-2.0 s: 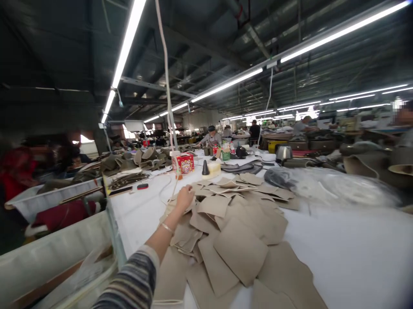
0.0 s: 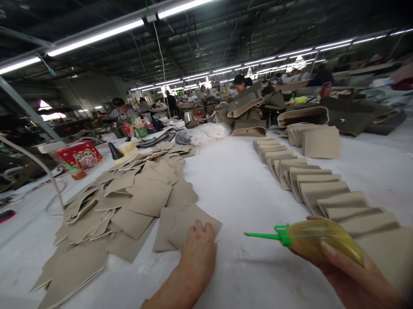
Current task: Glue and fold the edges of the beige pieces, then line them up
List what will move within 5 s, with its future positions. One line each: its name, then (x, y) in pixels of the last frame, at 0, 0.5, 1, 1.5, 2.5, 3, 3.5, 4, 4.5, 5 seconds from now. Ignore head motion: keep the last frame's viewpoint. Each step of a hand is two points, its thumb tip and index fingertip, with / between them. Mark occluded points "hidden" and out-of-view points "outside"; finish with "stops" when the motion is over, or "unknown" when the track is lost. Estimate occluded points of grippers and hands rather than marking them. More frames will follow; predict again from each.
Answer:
yellow glue bottle with green nozzle: (319, 241) (306, 239) (294, 237) (282, 235) (271, 239) (274, 237) (273, 241) (273, 244) (270, 268) (274, 260)
beige leather piece: (194, 230) (193, 228) (192, 232) (203, 246) stops
left hand: (208, 242)/(209, 233) (200, 235)/(208, 233) (203, 235)/(211, 234) (215, 245)/(225, 247) (220, 247)/(225, 246) (219, 245)/(224, 248) (220, 245)/(225, 246) (218, 244)/(225, 240) (219, 244)/(226, 234) (220, 243)/(227, 236)

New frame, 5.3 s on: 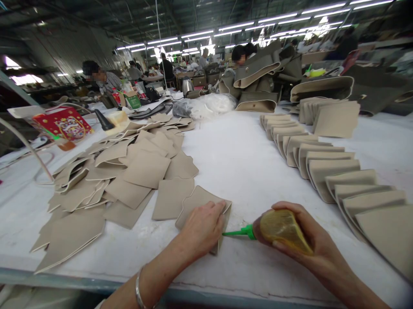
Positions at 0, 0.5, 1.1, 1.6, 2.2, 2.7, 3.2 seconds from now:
yellow glue bottle with green nozzle: (281, 230) (277, 237) (280, 216) (279, 221) (281, 213) (283, 218) (278, 230)
right hand: (272, 237)/(275, 212) (270, 240)/(273, 214) (271, 221)/(278, 201) (271, 221)/(279, 201) (273, 212)/(278, 197) (275, 219)/(280, 205) (271, 230)/(276, 214)

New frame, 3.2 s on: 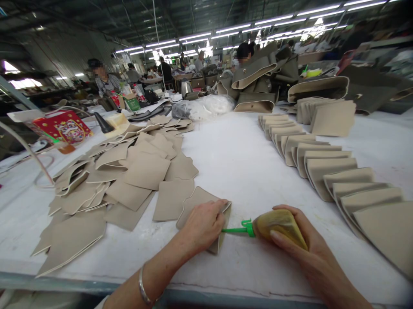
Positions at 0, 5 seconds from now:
beige leather piece: (203, 217) (247, 124)
left hand: (219, 213)/(229, 202) (187, 110)/(187, 110)

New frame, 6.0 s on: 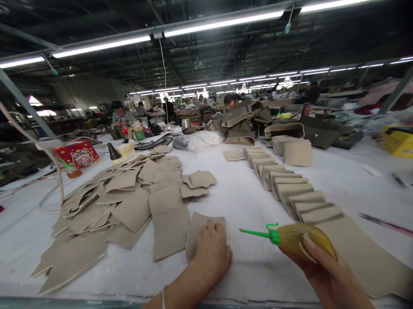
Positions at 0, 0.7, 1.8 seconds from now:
yellow glue bottle with green nozzle: (303, 242) (284, 239) (257, 228)
left hand: (227, 248)/(221, 230) (216, 252)/(216, 241) (204, 236)/(214, 238)
right hand: (302, 239)/(296, 227) (282, 232)/(279, 226) (252, 230)/(258, 216)

